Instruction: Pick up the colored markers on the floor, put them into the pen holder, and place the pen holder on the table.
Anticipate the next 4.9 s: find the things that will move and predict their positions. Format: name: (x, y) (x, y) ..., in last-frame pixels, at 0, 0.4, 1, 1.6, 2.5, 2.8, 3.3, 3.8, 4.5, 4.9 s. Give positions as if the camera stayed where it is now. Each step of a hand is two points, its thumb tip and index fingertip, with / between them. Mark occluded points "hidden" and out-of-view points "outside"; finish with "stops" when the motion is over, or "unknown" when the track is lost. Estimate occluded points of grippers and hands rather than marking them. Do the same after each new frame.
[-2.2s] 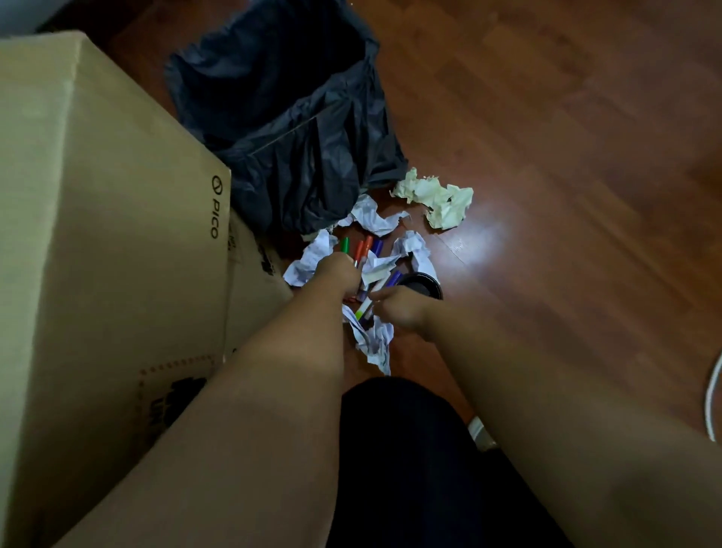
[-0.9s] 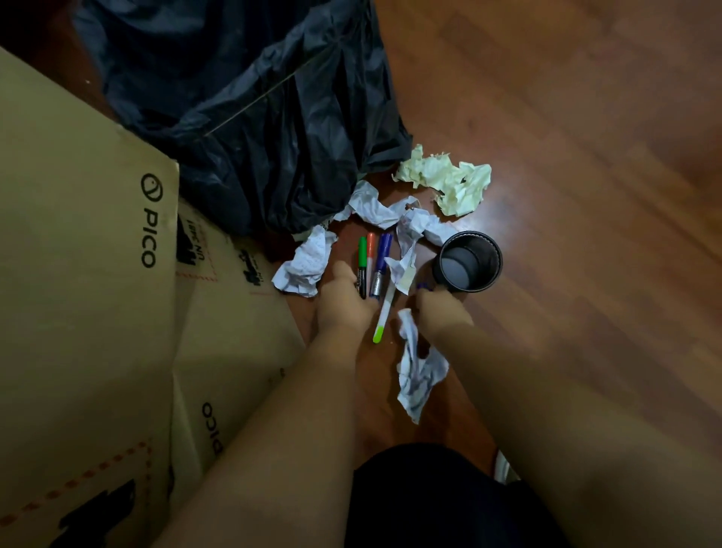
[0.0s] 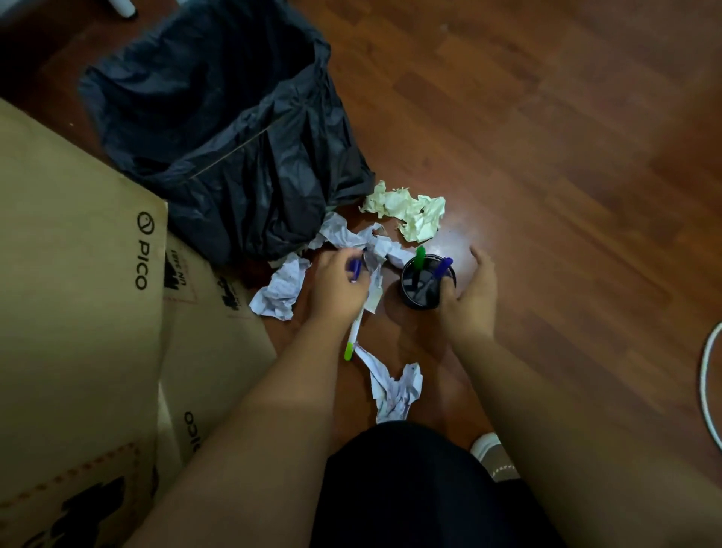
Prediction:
white and lime marker: (354, 332) (351, 344) (399, 311) (462, 270) (435, 281) (435, 281) (435, 281) (435, 281) hidden hidden
red-orange marker: hidden (331, 287) (332, 318) (344, 275) (418, 268) (418, 268) (418, 268) (418, 268) hidden hidden
orange-capped marker: (336, 281) (336, 281) (336, 281) (336, 281) (317, 321) (329, 287) (385, 248) (414, 282) hidden hidden
thick blue marker: (355, 269) (355, 294) (355, 294) (355, 294) (355, 294) (357, 298) (465, 280) (440, 284) hidden hidden
left hand: (363, 274)/(364, 257) (334, 316)/(337, 289) (336, 326)/(323, 319) (360, 281)/(356, 279) (328, 350)/(323, 328) (333, 304)/(328, 297) (390, 248)/(370, 207) (403, 260)/(409, 268) unknown
right hand: (450, 280)/(468, 250) (355, 348)/(348, 323) (388, 336)/(385, 312) (452, 270)/(456, 262) (348, 328)/(337, 307) (368, 333)/(368, 324) (433, 297)/(440, 280) (438, 312)/(435, 281) unknown

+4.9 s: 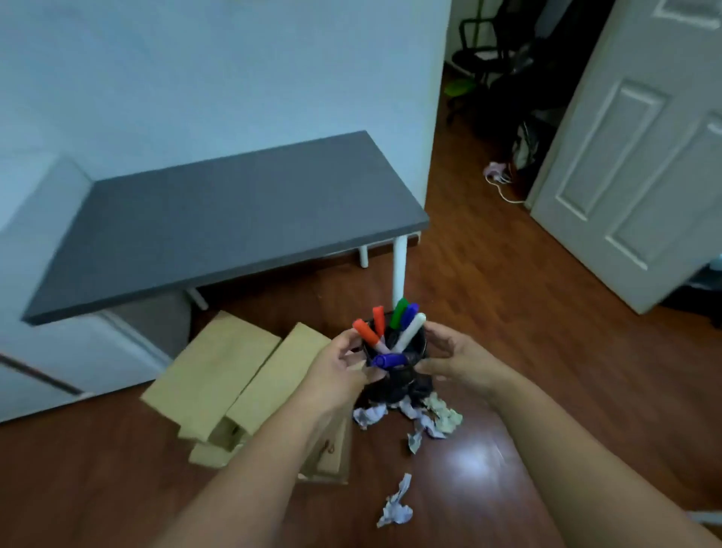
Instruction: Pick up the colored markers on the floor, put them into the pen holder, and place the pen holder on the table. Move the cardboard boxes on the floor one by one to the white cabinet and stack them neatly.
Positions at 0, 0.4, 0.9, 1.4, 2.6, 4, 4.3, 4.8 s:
green-capped marker: (398, 316) (34, 308) outside outside (64, 146) hidden hidden hidden
slim blue marker: (408, 318) (42, 302) outside outside (61, 143) hidden hidden hidden
white and lime marker: (410, 332) (45, 320) outside outside (57, 145) hidden hidden hidden
red-orange marker: (379, 322) (14, 323) outside outside (56, 148) hidden hidden hidden
orange-capped marker: (370, 337) outside outside outside (38, 148) hidden hidden hidden
thick blue marker: (389, 360) (33, 358) outside outside (50, 159) hidden hidden hidden
black mesh pen holder: (395, 351) (43, 361) outside outside (55, 160) hidden hidden hidden
left hand: (379, 373)/(375, 336) (23, 390)/(11, 341) outside outside (7, 120)/(42, 146) (59, 368)/(79, 371) (93, 382)/(105, 388) (126, 392)/(136, 390)
right hand: (415, 370)/(403, 322) (70, 371)/(45, 311) outside outside (67, 164)/(66, 158) (108, 437)/(106, 435) (135, 439)/(147, 435) (175, 425)/(188, 422)

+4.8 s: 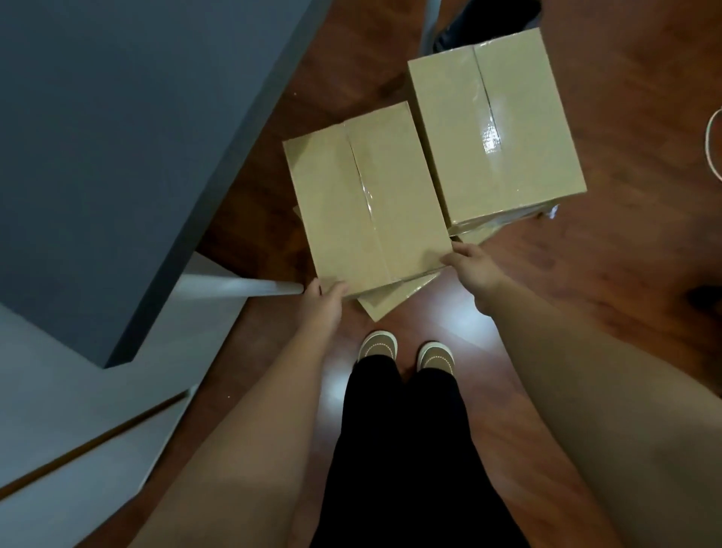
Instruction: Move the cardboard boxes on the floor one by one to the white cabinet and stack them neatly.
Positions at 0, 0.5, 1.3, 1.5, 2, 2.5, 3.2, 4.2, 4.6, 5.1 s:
plain taped cardboard box: (367, 201) (430, 294) hidden hidden hidden outside outside stops
left hand: (346, 284)/(341, 279) (289, 239)/(284, 219) unknown
right hand: (441, 258)/(441, 248) (509, 209)/(530, 184) unknown

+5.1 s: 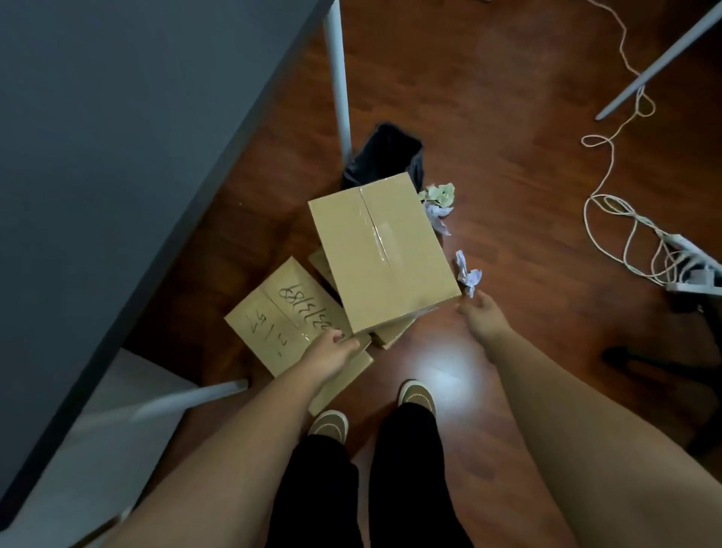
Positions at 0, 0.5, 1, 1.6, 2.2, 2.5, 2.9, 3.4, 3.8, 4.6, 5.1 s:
cardboard box with small barcode label: (384, 252) (378, 245) (401, 263) outside outside outside outside outside outside stops
left hand: (359, 335)/(342, 329) (366, 276)/(327, 286) (343, 250)/(306, 261) unknown
right hand: (456, 306)/(469, 292) (444, 259)/(452, 252) (470, 176)/(482, 181) unknown

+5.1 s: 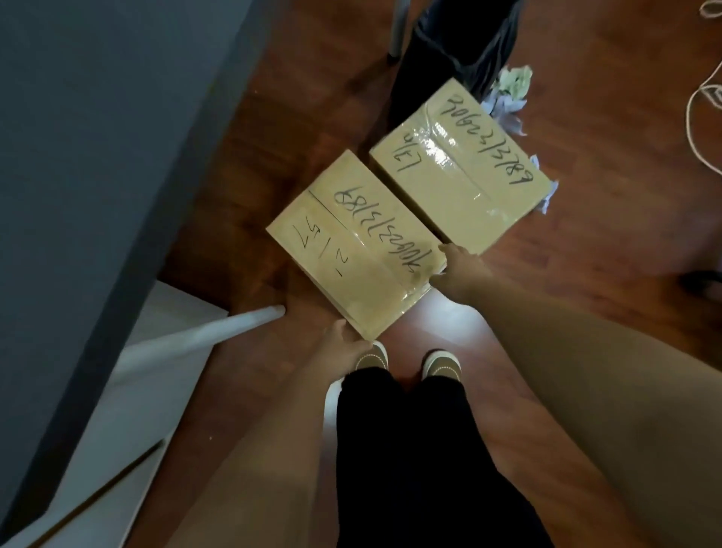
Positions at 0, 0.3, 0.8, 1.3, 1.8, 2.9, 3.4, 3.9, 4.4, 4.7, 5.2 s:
cardboard box with handwriting and large shipping label: (359, 243) (354, 239) (376, 295) (640, 186) hidden hidden hidden hidden hidden hidden hidden
left hand: (376, 339)/(353, 324) (384, 310)/(336, 306) (327, 320)/(306, 326) (638, 314)/(493, 212) unknown
right hand: (430, 275)/(442, 248) (425, 263)/(433, 244) (420, 284)/(441, 263) unknown

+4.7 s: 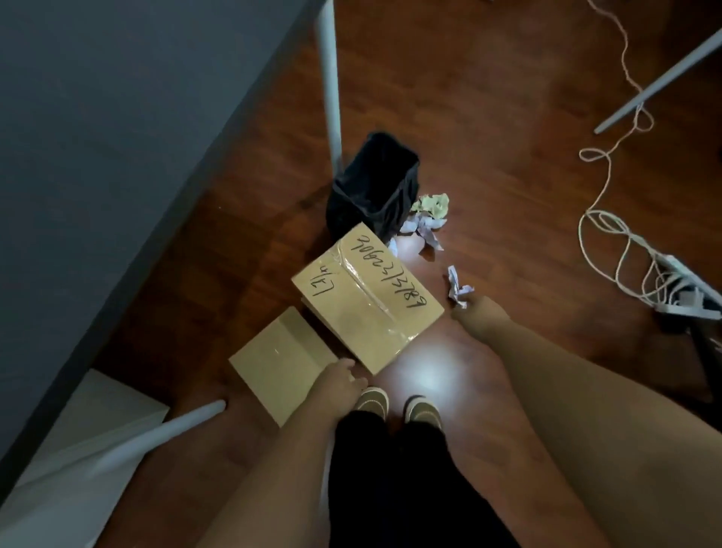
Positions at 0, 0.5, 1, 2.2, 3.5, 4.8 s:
cardboard box with handwriting and handling symbols: (368, 296) (363, 288) (372, 321) hidden hidden hidden
left hand: (365, 381)/(352, 363) (387, 360)/(369, 358) (345, 319)/(307, 347) unknown
right hand: (455, 313)/(457, 305) (425, 322)/(434, 307) (408, 289)/(429, 286) unknown

